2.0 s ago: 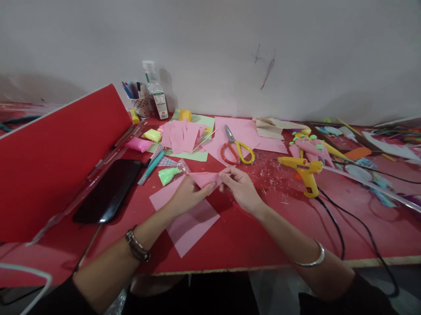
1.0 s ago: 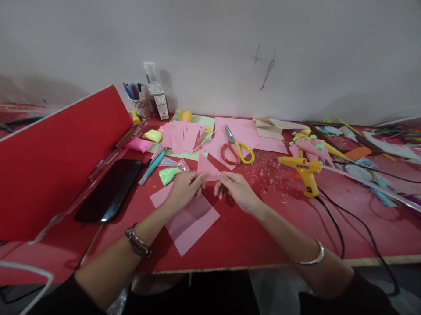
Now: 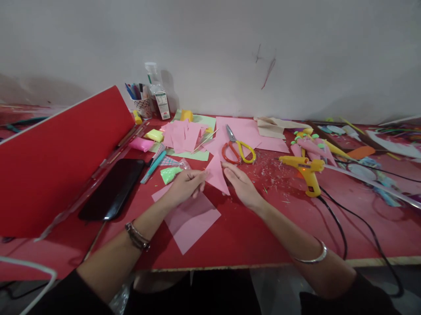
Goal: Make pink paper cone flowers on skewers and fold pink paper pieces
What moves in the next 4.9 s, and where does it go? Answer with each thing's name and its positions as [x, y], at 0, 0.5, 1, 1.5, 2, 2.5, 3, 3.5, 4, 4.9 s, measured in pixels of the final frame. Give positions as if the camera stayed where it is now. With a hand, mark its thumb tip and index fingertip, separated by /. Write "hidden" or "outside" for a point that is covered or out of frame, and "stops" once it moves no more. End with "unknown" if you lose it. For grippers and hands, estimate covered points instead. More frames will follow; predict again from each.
left hand: [208, 171]/[201, 191] [204, 170]/[197, 190] [207, 174]/[200, 194] [211, 180]/[212, 200] [216, 180]/[208, 197] [214, 179]/[202, 191] [211, 173]/[207, 192] [214, 181]/[214, 199] [217, 184]/[214, 201] [218, 187]/[212, 191]
right hand: [222, 168]/[218, 173] [215, 187]/[210, 170] [215, 185]/[211, 177] [216, 181]/[214, 182] [218, 176]/[221, 175] [219, 177]/[217, 165] [217, 184]/[211, 174] [218, 176]/[223, 182] [216, 176]/[220, 174] [216, 179]/[221, 184]

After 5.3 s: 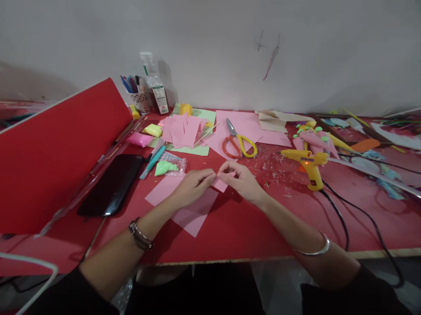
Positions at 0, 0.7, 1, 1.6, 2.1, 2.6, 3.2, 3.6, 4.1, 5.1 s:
small folded pink paper triangle: [221, 182] [215, 180] [212, 178] [208, 178] [208, 179] [208, 172] [206, 180] [208, 170] [220, 164] [216, 168]
pink paper sheet: [184, 203] [184, 203] [184, 203] [184, 203] [184, 203] [184, 203] [184, 203] [184, 203] [184, 203] [193, 226]
left hand: [216, 175]/[206, 186] [216, 174]/[208, 184] [214, 172]/[206, 182] [213, 173]/[205, 190] [219, 181]/[203, 202] [210, 167]/[202, 192] [211, 166]/[200, 191] [215, 172]/[203, 195] [216, 179]/[213, 199] [186, 252]/[207, 230]
right hand: [216, 175]/[220, 177] [216, 174]/[218, 183] [217, 173]/[218, 187] [216, 177]/[213, 179] [217, 173]/[223, 188] [215, 178]/[219, 186] [213, 179]/[221, 192] [217, 172]/[219, 184] [229, 157]/[227, 156] [226, 223]/[204, 200]

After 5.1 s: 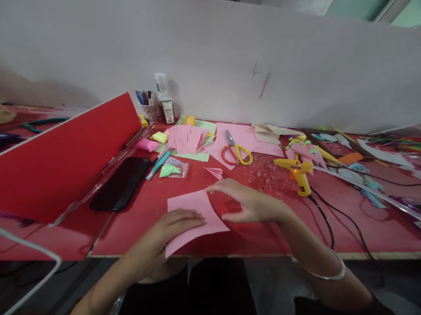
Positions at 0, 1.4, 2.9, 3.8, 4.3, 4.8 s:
pink paper sheet: [193, 220] [228, 216] [216, 207] stops
left hand: [186, 243]/[205, 225] [210, 241]/[219, 211] [216, 222]/[213, 191] unknown
right hand: [222, 217]/[204, 197] [252, 231]/[240, 230] [218, 199]/[225, 205] stops

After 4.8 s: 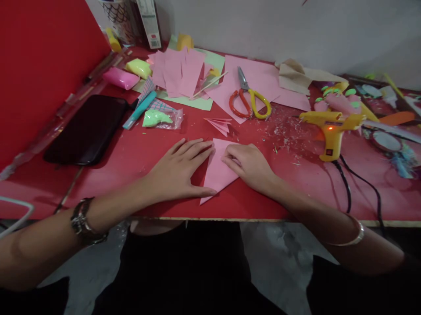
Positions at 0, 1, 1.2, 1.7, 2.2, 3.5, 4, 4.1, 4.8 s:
left hand: [215, 193]/[216, 149] [211, 196]/[218, 172] [211, 197]/[217, 176] [207, 200]/[222, 178] [202, 206]/[219, 171] [187, 220]/[213, 200] [173, 226]/[199, 212] [173, 230]/[200, 212] [210, 181]/[220, 166]
right hand: [222, 156]/[229, 164] [223, 157]/[229, 165] [224, 157]/[228, 165] [223, 157]/[229, 164] [227, 188]/[216, 183] [261, 177]/[249, 171] [263, 178]/[251, 169] [264, 176]/[254, 165] [238, 191]/[227, 169]

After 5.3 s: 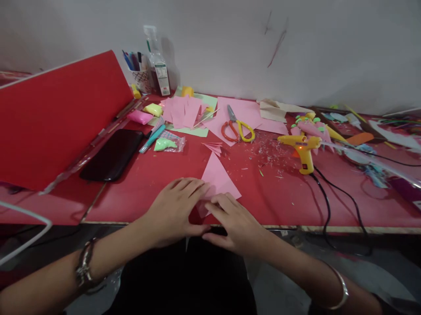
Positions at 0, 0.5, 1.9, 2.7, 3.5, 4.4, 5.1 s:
pink paper sheet: [216, 182] [213, 193] [213, 187] stops
left hand: [207, 224]/[208, 189] [199, 227]/[205, 200] [199, 193]/[191, 196] [190, 196]/[207, 200] [168, 201]/[192, 202] [168, 201]/[189, 199] [188, 193]/[196, 194]
right hand: [203, 236]/[203, 208] [214, 229]/[209, 201] [216, 194]/[222, 194] [222, 189]/[212, 181] [215, 205]/[202, 199] [245, 206]/[233, 201] [218, 197]/[208, 176]

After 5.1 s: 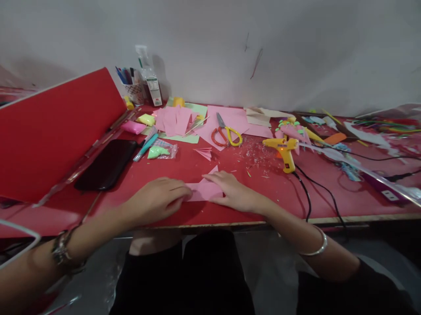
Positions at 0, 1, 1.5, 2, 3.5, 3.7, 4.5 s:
pink paper sheet: [206, 188] [230, 189] [232, 191] [229, 195] [229, 193] [230, 193] [230, 185]
left hand: [181, 196]/[189, 197] [212, 189]/[214, 180] [215, 188]/[217, 176] [211, 188]/[217, 177] [215, 194]/[222, 187] [216, 196]/[222, 189] [232, 212]/[232, 194]
right hand: [210, 198]/[200, 179] [228, 168]/[225, 167] [229, 170]/[227, 168] [231, 175]/[225, 173] [238, 185]/[232, 174] [240, 186]/[232, 176] [243, 180]/[239, 173]

